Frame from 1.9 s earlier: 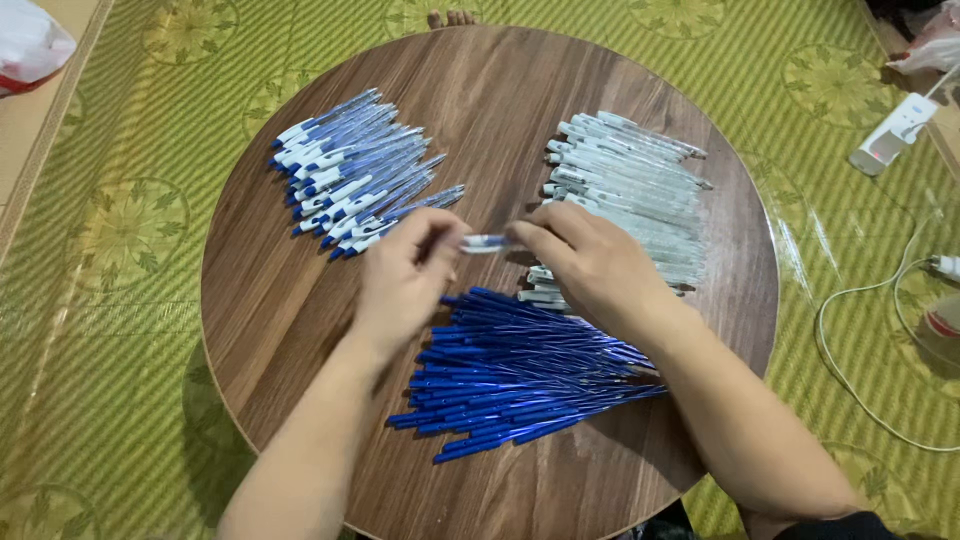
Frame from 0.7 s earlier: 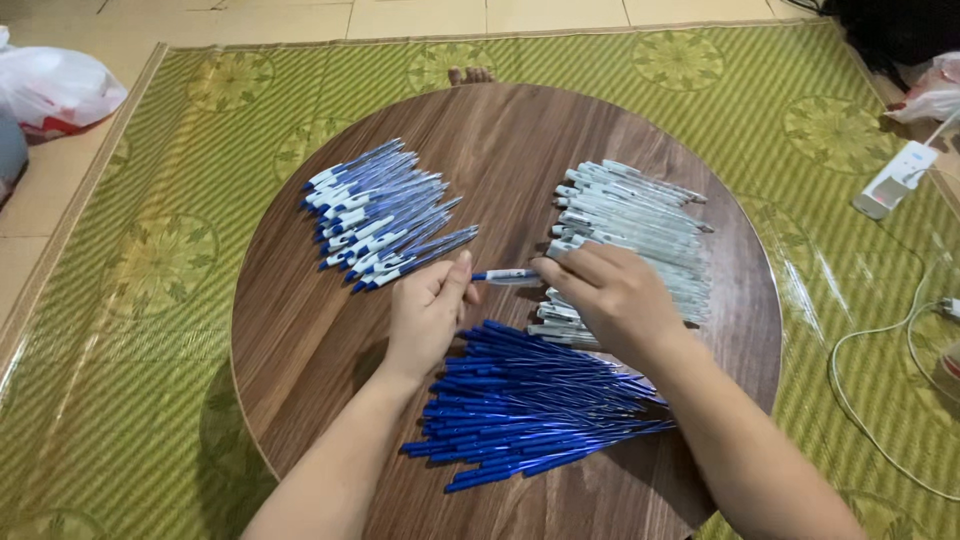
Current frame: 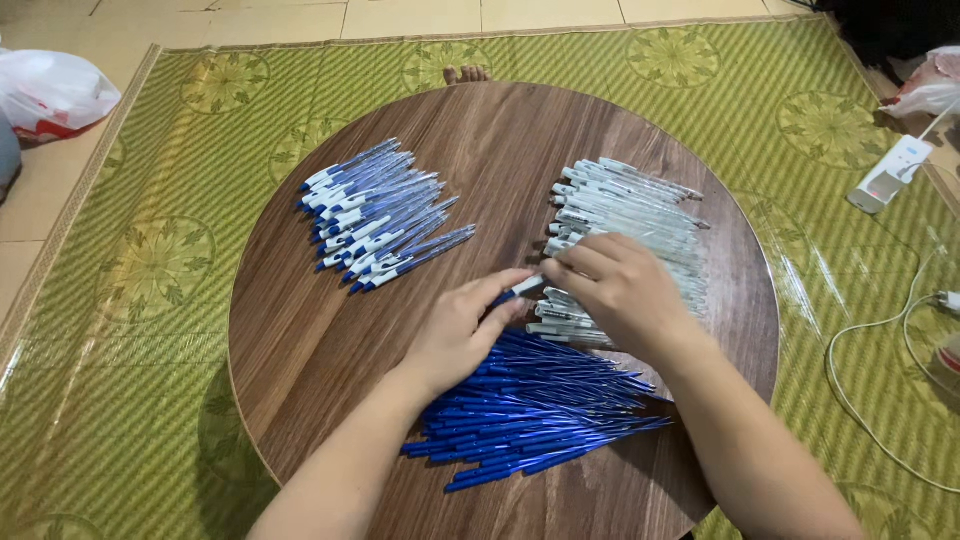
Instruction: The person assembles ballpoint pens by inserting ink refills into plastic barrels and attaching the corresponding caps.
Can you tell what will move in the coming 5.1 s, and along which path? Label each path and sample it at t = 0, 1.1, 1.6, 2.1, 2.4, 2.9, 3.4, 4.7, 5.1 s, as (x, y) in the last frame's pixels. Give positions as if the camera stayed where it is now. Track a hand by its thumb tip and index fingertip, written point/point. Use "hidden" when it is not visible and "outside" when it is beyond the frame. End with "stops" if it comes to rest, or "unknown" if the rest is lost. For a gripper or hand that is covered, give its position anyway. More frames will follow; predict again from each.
clear pen barrel with white clip: (561, 270) (684, 207) (663, 224) (657, 224) hidden hidden hidden hidden hidden
blue ink refill: (513, 291) (560, 265) (491, 205) (529, 346) hidden hidden hidden hidden hidden
clear pen barrel with white clip: hidden hidden hidden hidden hidden (425, 249) (431, 257) (573, 260) (588, 275)
blue ink refill: hidden hidden hidden hidden hidden hidden hidden (515, 267) (529, 297)
left hand: (521, 302)/(531, 271) (503, 284)/(527, 268) (466, 257)/(477, 248) (519, 361)/(511, 356) (492, 312)/(486, 317) (415, 282)/(404, 281) (419, 275)/(406, 267) (472, 253)/(484, 297) (543, 307)/(543, 265)
right hand: (554, 277)/(551, 273) (645, 204)/(650, 188) (614, 228)/(613, 214) (613, 229)/(607, 208) (614, 227)/(608, 210) (612, 224)/(607, 204) (610, 224)/(604, 207) (562, 257)/(551, 251) (541, 298)/(560, 262)

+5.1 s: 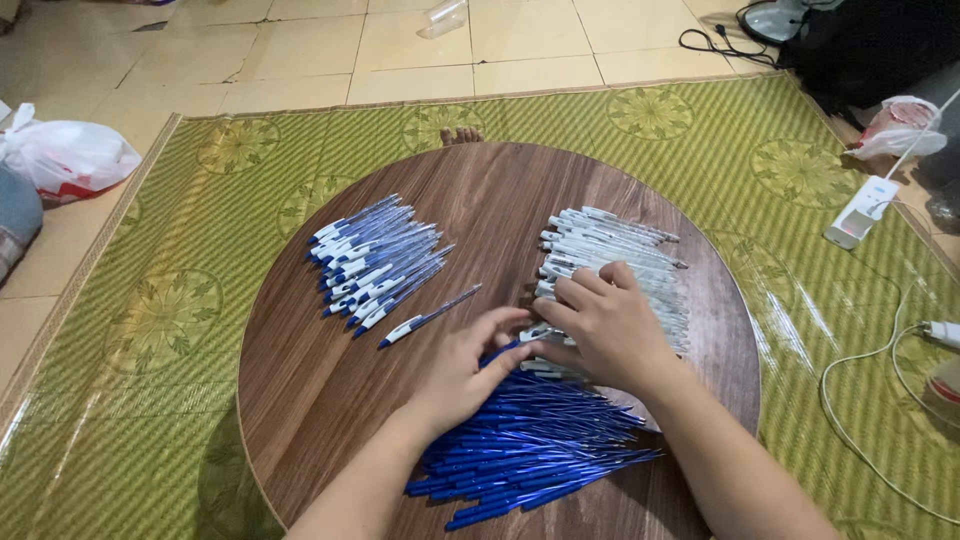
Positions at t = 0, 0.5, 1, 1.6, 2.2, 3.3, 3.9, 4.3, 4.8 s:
clear pen barrel with white clip: (570, 321) (622, 284) (634, 257) (618, 285) hidden hidden hidden hidden hidden
blue ink refill: (516, 343) (502, 315) (484, 282) (525, 388) hidden hidden hidden hidden hidden
clear pen barrel with white clip: (430, 315) (430, 315) (430, 315) (430, 315) (434, 310) (546, 320) (557, 307) (555, 319) (565, 322)
blue ink refill: hidden hidden hidden hidden hidden hidden (502, 309) (501, 324) (499, 334)
left hand: (528, 352)/(528, 313) (489, 327)/(505, 311) (466, 317)/(476, 278) (519, 406)/(517, 385) (426, 322)/(414, 323) (494, 317)/(511, 308) (447, 297)/(456, 335) (499, 327)/(512, 306) (485, 316)/(493, 332)
right hand: (527, 344)/(543, 310) (577, 298)/(592, 281) (622, 250)/(626, 243) (578, 280)/(573, 262) (593, 268)/(585, 253) (531, 321)/(517, 307) (555, 295)/(548, 296) (528, 325)/(525, 303) (524, 338)/(548, 314)

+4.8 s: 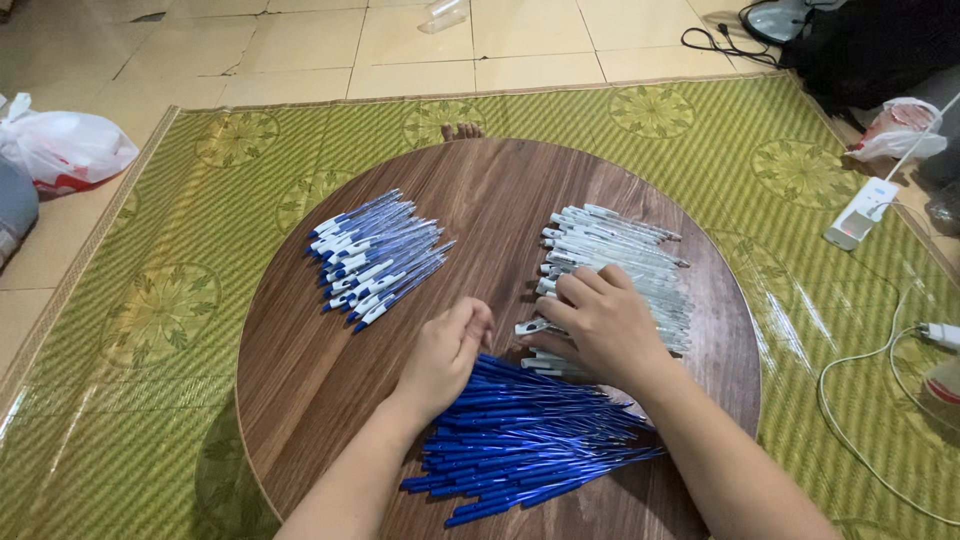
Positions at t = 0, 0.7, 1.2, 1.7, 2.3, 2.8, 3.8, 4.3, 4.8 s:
clear pen barrel with white clip: (566, 321) (568, 318) (587, 303) (629, 255) (628, 280) hidden hidden hidden hidden
blue ink refill: (499, 332) (496, 345) (515, 327) (504, 308) (503, 305) (505, 324) stops
left hand: (485, 314)/(493, 331) (517, 358)/(485, 358) (495, 340)/(469, 349) (478, 326)/(450, 340) (476, 324)/(450, 340) (497, 333)/(474, 345) (489, 327)/(500, 309) (485, 327)/(490, 306) (480, 328)/(492, 311)
right hand: (524, 336)/(547, 312) (527, 344)/(547, 319) (540, 321)/(570, 303) (611, 247)/(619, 232) (592, 267)/(584, 251) (533, 320)/(524, 317) (543, 309)/(532, 313) stops

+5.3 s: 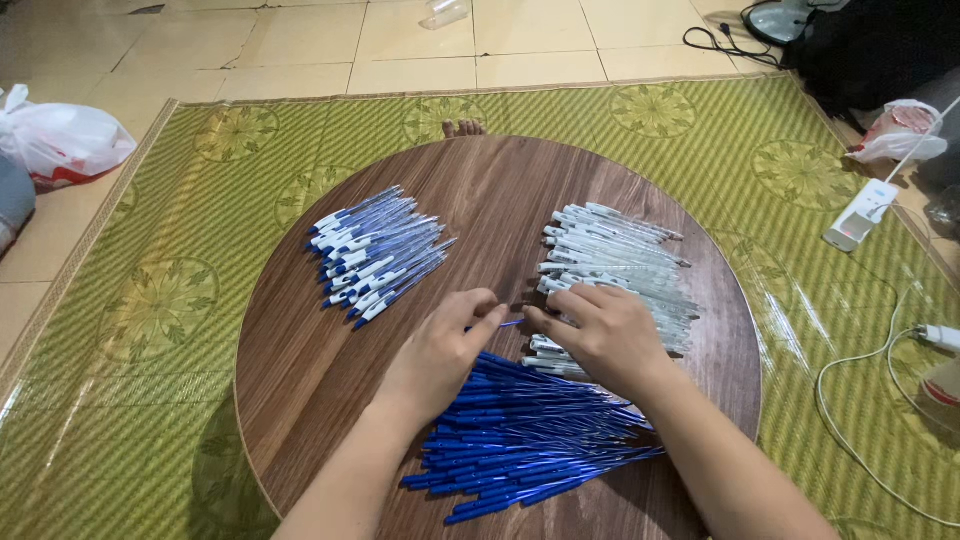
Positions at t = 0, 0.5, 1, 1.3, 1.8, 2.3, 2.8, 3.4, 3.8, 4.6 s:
blue ink refill: (514, 322) (538, 370) hidden hidden hidden hidden hidden hidden hidden hidden
clear pen barrel with white clip: hidden hidden hidden (406, 291) (410, 296) (515, 320) (536, 331) (552, 300) (571, 302) (632, 274)
blue ink refill: hidden hidden hidden hidden hidden hidden hidden (499, 309) (517, 329) (502, 297)
left hand: (483, 328)/(500, 314) (454, 295)/(454, 272) (404, 313)/(386, 298) (408, 313)/(391, 302) (404, 305)/(396, 302) (515, 336)/(510, 325) (488, 327)/(487, 334) (448, 291)/(468, 317) (506, 341)/(525, 317) (479, 310)/(485, 305)
right hand: (544, 316)/(534, 318) (516, 364)/(514, 356) (515, 368)/(514, 354) (520, 355)/(518, 344) (528, 337)/(518, 307) (514, 317)/(502, 304) (531, 326)/(514, 306) (534, 310)/(534, 287) (521, 340)/(564, 309) (595, 272)/(624, 279)

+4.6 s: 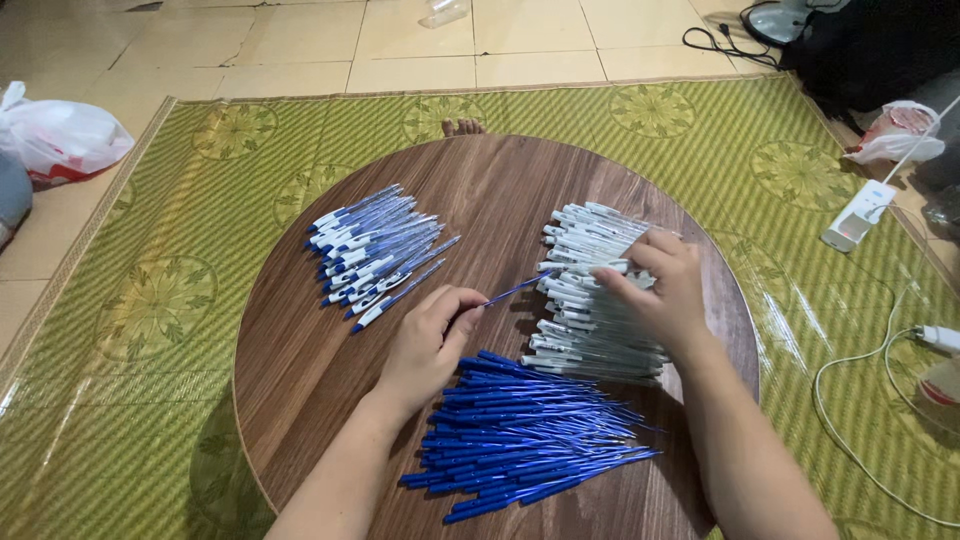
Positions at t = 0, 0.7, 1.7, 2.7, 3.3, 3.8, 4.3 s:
blue ink refill: (502, 295) (508, 317) hidden hidden hidden hidden hidden
clear pen barrel with white clip: (399, 295) (399, 295) (406, 303) (534, 321) (544, 310) (567, 305) (590, 293)
blue ink refill: hidden hidden hidden hidden (497, 311) (521, 324) (531, 318)
blue ballpoint pen with white clip: (413, 267) (413, 267) (422, 266) (442, 275) stops
left hand: (479, 308)/(485, 303) (500, 329)/(508, 315) (406, 315)/(390, 309) (475, 324)/(510, 312) (459, 293)/(469, 327) (501, 323)/(519, 309) (501, 329)/(525, 312)
right hand: (596, 271)/(624, 278) (590, 267)/(592, 258) (603, 247)/(597, 238) (532, 329)/(525, 307) (539, 305)/(535, 300) (524, 329)/(549, 305) (541, 317)/(575, 301)

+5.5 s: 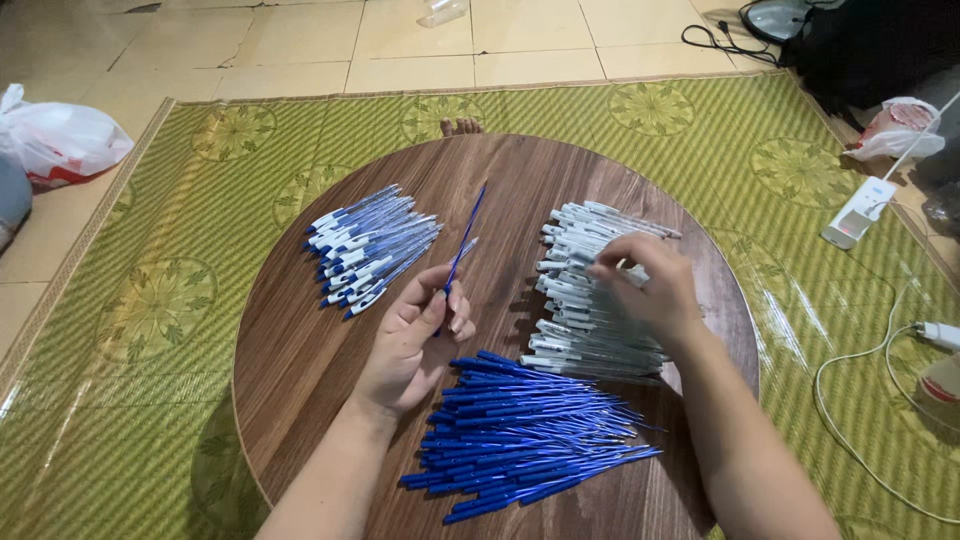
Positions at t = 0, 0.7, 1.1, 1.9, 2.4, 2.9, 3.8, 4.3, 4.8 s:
blue ink refill: (463, 247) (522, 336) (525, 384) hidden hidden hidden hidden hidden hidden
clear pen barrel with white clip: hidden (650, 402) (650, 402) (644, 279) (629, 282) hidden hidden hidden hidden
blue ballpoint pen with white clip: (444, 272) (444, 272) (444, 272) (444, 272) (444, 272) (444, 272) (514, 322) (528, 319) (530, 327)
left hand: (444, 299)/(458, 266) (503, 341)/(514, 331) (511, 395)/(514, 382) (513, 376)/(516, 361) (513, 377)/(514, 361) (503, 353)/(507, 346) (503, 325)/(496, 313) (483, 308)/(493, 311) (494, 319)/(472, 348)
right hand: (588, 267)/(598, 261) (586, 276)/(586, 264) (600, 260)/(604, 249) (617, 287)/(616, 274) (601, 288)/(591, 275) (644, 240)/(642, 223) (511, 318)/(506, 305) (529, 320)/(515, 309) (530, 328)/(518, 315)

